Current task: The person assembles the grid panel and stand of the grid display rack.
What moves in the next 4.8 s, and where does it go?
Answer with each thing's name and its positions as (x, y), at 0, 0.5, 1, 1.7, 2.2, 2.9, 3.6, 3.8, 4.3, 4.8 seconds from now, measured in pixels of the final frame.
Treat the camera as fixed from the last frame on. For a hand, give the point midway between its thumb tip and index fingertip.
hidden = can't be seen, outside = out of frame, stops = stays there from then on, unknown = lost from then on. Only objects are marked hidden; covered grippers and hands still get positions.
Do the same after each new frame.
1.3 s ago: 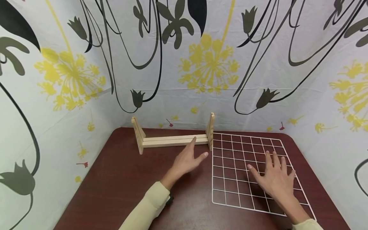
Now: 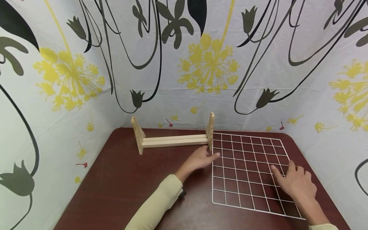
white wire grid panel: (254, 166) (254, 166) (254, 166) (254, 166) (254, 166) (254, 165) (255, 165) (255, 165) (256, 164) (260, 159)
right hand: (287, 164) (291, 169) (292, 171) (297, 173) (297, 173) (296, 174) (296, 174) (296, 174) (299, 170) (307, 165)

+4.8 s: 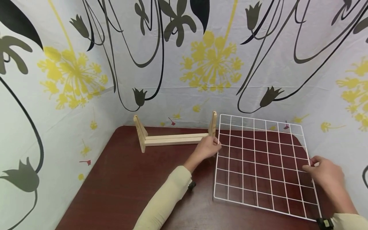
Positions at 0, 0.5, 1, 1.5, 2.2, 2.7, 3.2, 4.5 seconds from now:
white wire grid panel: (263, 158) (264, 152) (255, 147) (236, 144) (212, 145) (206, 146) (206, 146) (209, 139)
left hand: (223, 146) (222, 135) (211, 132) (193, 131) (173, 131) (169, 132) (168, 132) (166, 125)
right hand: (312, 165) (317, 159) (310, 153) (292, 148) (263, 148) (255, 148) (256, 146) (265, 140)

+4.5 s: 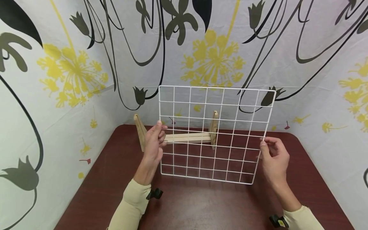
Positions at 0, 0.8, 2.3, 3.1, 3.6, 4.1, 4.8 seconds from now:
white wire grid panel: (210, 139) (211, 140) (215, 137) (216, 138) (217, 138) stops
left hand: (166, 125) (164, 127) (166, 127) (167, 128) (170, 130) (169, 131) (157, 125)
right hand: (266, 141) (271, 142) (221, 134) (213, 117) (215, 116) (215, 118) (217, 119)

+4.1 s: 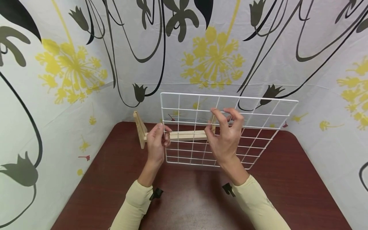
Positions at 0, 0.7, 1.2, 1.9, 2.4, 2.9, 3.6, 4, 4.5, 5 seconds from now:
white wire grid panel: (217, 137) (219, 138) (220, 139) (219, 140) (219, 139) (216, 139) (218, 139) (219, 140) (221, 135) (219, 125)
wooden rack stand: (178, 136) (178, 136) (178, 136) (177, 136) (178, 135) (183, 134) (199, 135) (206, 137) stops
left hand: (169, 128) (157, 122) (136, 118) (140, 119) (144, 121) (149, 121) (166, 123) (174, 124) stops
right hand: (216, 115) (218, 117) (217, 118) (216, 119) (215, 119) (212, 118) (214, 119) (216, 118) (217, 113) (216, 101)

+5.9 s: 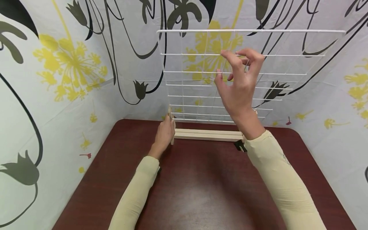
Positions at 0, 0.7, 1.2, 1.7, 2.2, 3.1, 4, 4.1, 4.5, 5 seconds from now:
white wire grid panel: (229, 91) (227, 78) (222, 79) (221, 78) (220, 77) (221, 77) (221, 78) (221, 79) stops
left hand: (176, 119) (176, 119) (175, 118) (176, 119) (176, 118) (176, 119) (176, 120) (176, 120) (176, 119) (173, 91)
right hand: (226, 60) (219, 48) (213, 48) (210, 49) (210, 48) (214, 45) (214, 49) (214, 49) (214, 51) (212, 53)

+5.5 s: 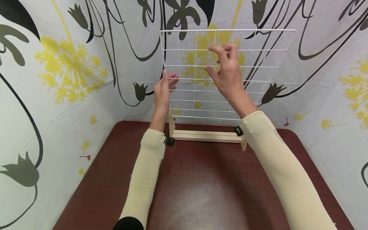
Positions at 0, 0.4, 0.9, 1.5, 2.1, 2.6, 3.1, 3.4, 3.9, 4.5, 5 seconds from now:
white wire grid panel: (218, 83) (218, 83) (217, 83) (218, 87) (218, 87) (217, 90) (216, 93) (216, 97) (214, 101) (212, 106) (213, 108)
left hand: (174, 73) (176, 68) (176, 70) (177, 70) (177, 71) (176, 76) (175, 82) (176, 85) (175, 88) (175, 91) (176, 93)
right hand: (211, 56) (211, 57) (224, 58) (283, 60) (280, 62) (277, 65) (273, 70) (271, 74) (268, 78) (265, 83) (265, 87)

